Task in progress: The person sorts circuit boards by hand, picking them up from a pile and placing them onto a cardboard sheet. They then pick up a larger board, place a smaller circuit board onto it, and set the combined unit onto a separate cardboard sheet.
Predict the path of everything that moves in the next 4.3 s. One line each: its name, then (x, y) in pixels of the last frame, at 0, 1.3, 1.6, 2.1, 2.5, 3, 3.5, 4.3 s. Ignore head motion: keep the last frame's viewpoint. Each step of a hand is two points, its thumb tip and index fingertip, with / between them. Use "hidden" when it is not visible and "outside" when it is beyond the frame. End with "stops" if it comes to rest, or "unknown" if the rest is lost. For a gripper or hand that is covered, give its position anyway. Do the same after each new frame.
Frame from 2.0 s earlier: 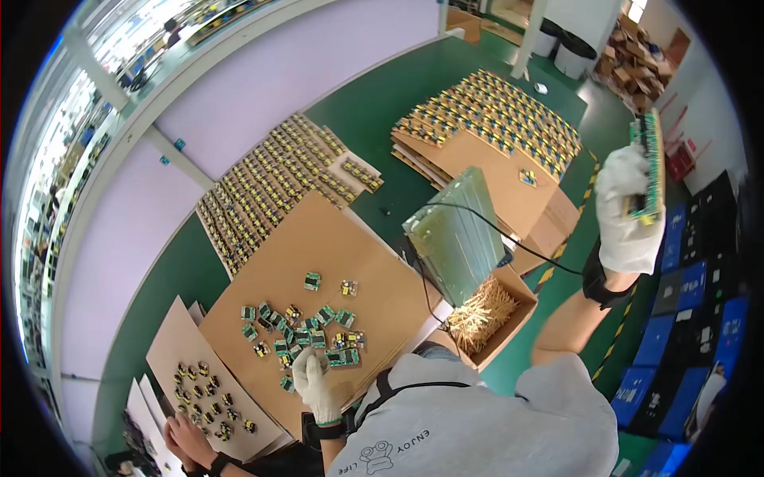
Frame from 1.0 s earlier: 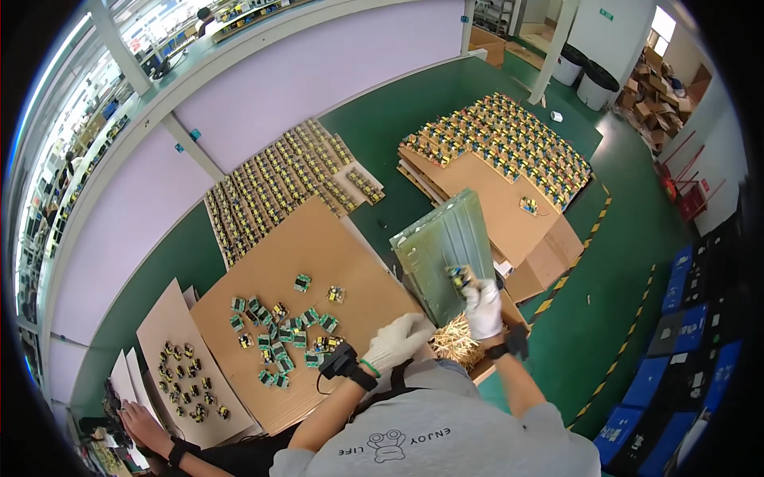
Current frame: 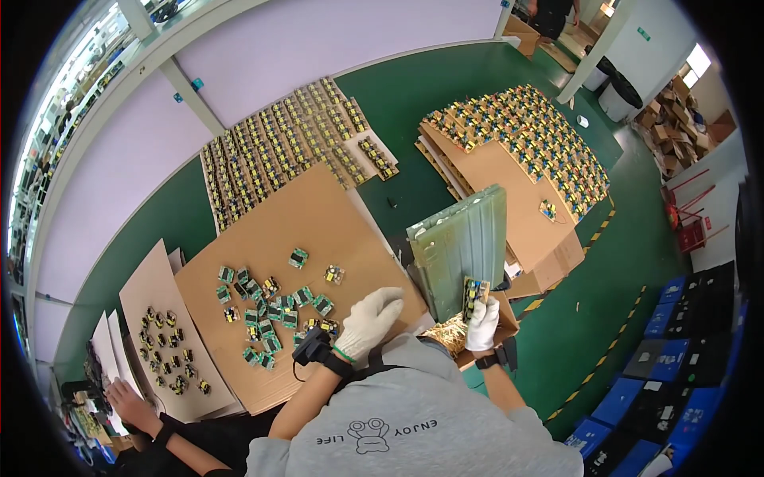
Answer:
circuit board strip: (475, 298) (424, 292) (463, 294) (475, 267) (474, 265) (473, 266) (465, 283) (316, 325)
left hand: (397, 304)/(396, 295) (395, 295)/(396, 285) (435, 323)/(439, 304) (402, 303)/(402, 293) (394, 295)/(396, 289) (396, 295)/(398, 290) (405, 301)/(398, 284) (311, 342)/(292, 321)
right hand: (477, 303)/(479, 301) (471, 273)/(465, 277) (474, 292)/(464, 281) (467, 269)/(481, 266) (469, 266)/(480, 263) (477, 266)/(481, 262) (477, 272)/(478, 268) (293, 285)/(312, 301)

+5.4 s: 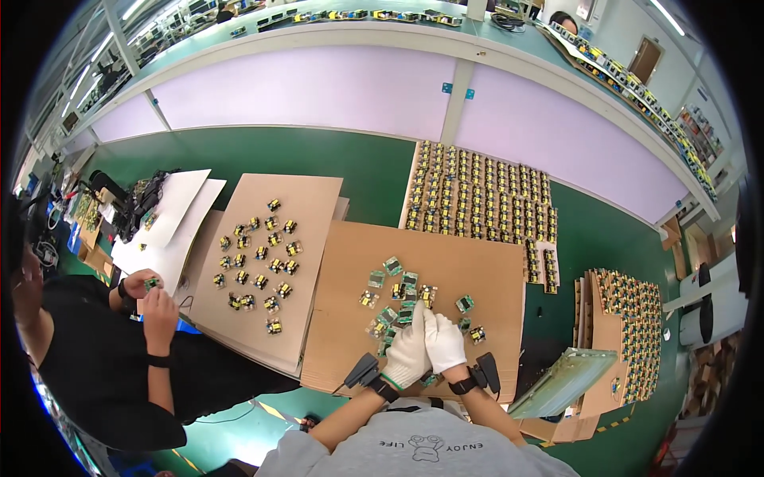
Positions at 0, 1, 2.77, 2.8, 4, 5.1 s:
circuit board strip: (550, 271) (552, 268) (568, 386) (565, 388) (551, 394) (549, 404)
left hand: (432, 340)/(413, 303) (350, 322)/(331, 308) (432, 357)/(425, 336) (433, 358)/(427, 337) (481, 364)/(481, 345) (524, 404)/(547, 364)
right hand: (426, 316)/(428, 322) (542, 277)/(553, 282) (573, 387)/(570, 383) (572, 386)/(568, 384) (549, 393)/(546, 396) (535, 406)/(545, 408)

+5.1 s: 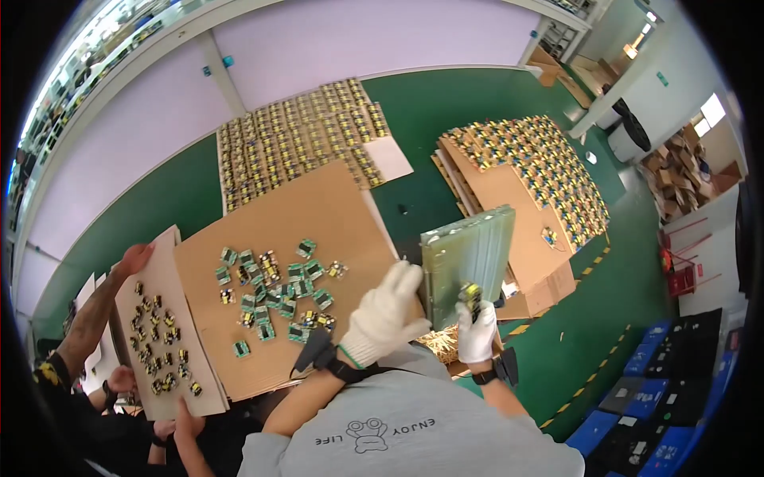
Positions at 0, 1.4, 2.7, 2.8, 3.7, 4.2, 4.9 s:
circuit board strip: (470, 299) (495, 270) (340, 289) (329, 284) (282, 247) (268, 254) (273, 260)
left hand: (424, 318)/(417, 265) (398, 314)/(381, 276) (328, 282)/(333, 279) (317, 279)/(323, 277) (252, 250)/(279, 251) (245, 259)/(269, 256) (257, 276)/(278, 267)
right hand: (460, 308)/(474, 303) (501, 277)/(503, 271) (362, 265)/(366, 292) (357, 257)/(356, 287) (278, 227)/(289, 238) (283, 220)/(298, 227) (273, 263)/(283, 276)

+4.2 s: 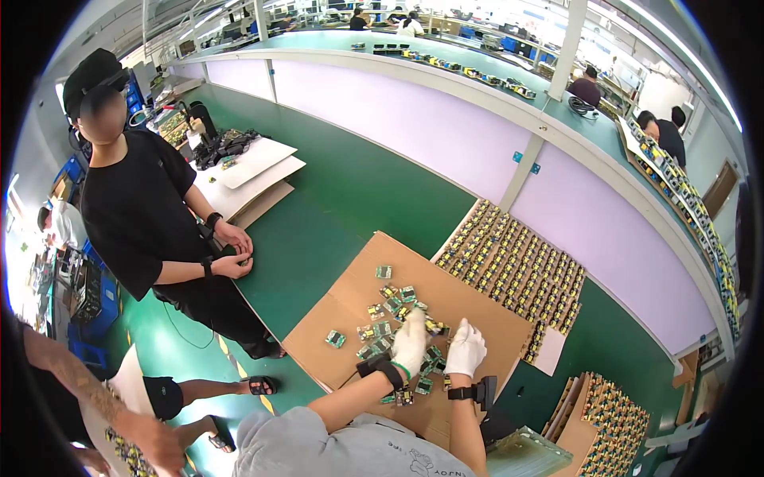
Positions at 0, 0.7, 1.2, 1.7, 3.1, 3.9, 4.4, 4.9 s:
circuit board strip: (535, 341) (535, 341) (535, 341) (535, 341) (531, 340) (500, 356) (467, 441) (495, 474)
small circuit board: hidden hidden (437, 333) (483, 356) (494, 349) stops
left hand: (416, 311)/(427, 323) (406, 325)/(421, 334) (385, 316)/(397, 325) (370, 309)/(347, 284) (403, 336)/(400, 314) (454, 372)/(466, 352) (435, 440)/(455, 426) (444, 433)/(452, 424)
right hand: (463, 320)/(461, 330) (428, 337)/(420, 346) (433, 347)/(439, 343) (475, 350)/(491, 352) (526, 349)/(531, 357) (481, 363)/(481, 359) (479, 448)/(479, 438) (495, 473)/outside

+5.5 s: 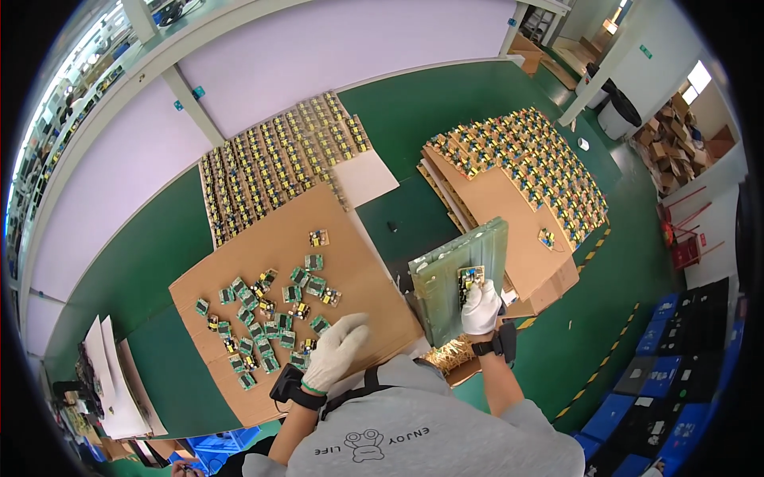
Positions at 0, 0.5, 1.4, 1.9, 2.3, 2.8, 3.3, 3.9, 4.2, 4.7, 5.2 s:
circuit board strip: (472, 285) (443, 319) (430, 349) (467, 294) (471, 286) (470, 285) (434, 315) (294, 365) (280, 378) (276, 372) hidden
left hand: (360, 331)/(361, 319) (430, 347)/(422, 317) (431, 378)/(427, 319) (382, 317)/(372, 287) (377, 322)/(373, 300) (384, 331)/(380, 311) (389, 344)/(380, 310) (291, 356)/(295, 350) (257, 379)/(271, 367) (260, 365)/(278, 358) (215, 389)/(230, 374)
right hand: (471, 283)/(477, 286) (451, 309)/(448, 293) (427, 356)/(436, 342) (459, 303)/(470, 301) (471, 291)/(477, 290) (470, 289)/(474, 289) (448, 313)/(438, 307) (338, 306)/(333, 322) (306, 317)/(311, 300) (298, 344)/(294, 344) (217, 385)/(240, 378)

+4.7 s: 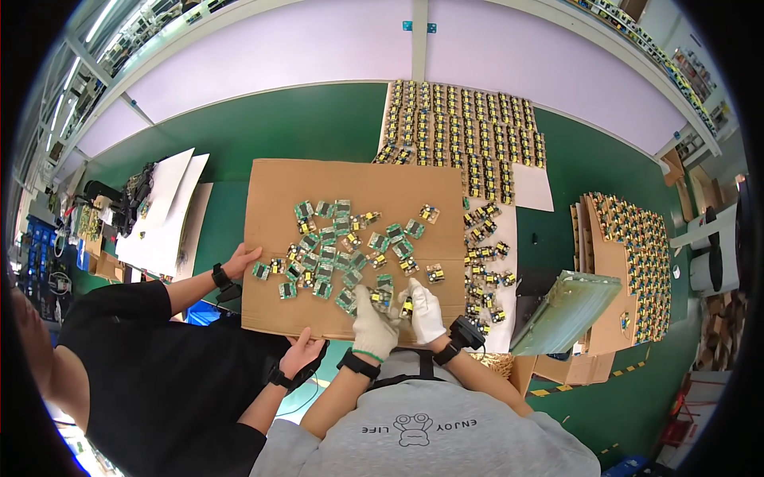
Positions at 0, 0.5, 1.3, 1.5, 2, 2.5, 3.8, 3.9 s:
circuit board strip: (506, 182) (506, 182) (506, 182) (506, 182) (505, 180) (535, 148) (572, 321) (571, 319)
left hand: (365, 284)/(385, 288) (298, 279)/(322, 275) (275, 269)/(256, 271) (315, 269)/(299, 261) (319, 252)/(316, 241) (348, 260)/(346, 251) (421, 292)/(421, 283) (423, 292)/(422, 283)
right hand: (418, 286)/(407, 284) (317, 276)/(334, 284) (376, 223)/(380, 226) (485, 195)/(495, 199) (498, 187)/(514, 190) (513, 154)/(513, 162) (560, 322)/(562, 331) (561, 322)/(561, 331)

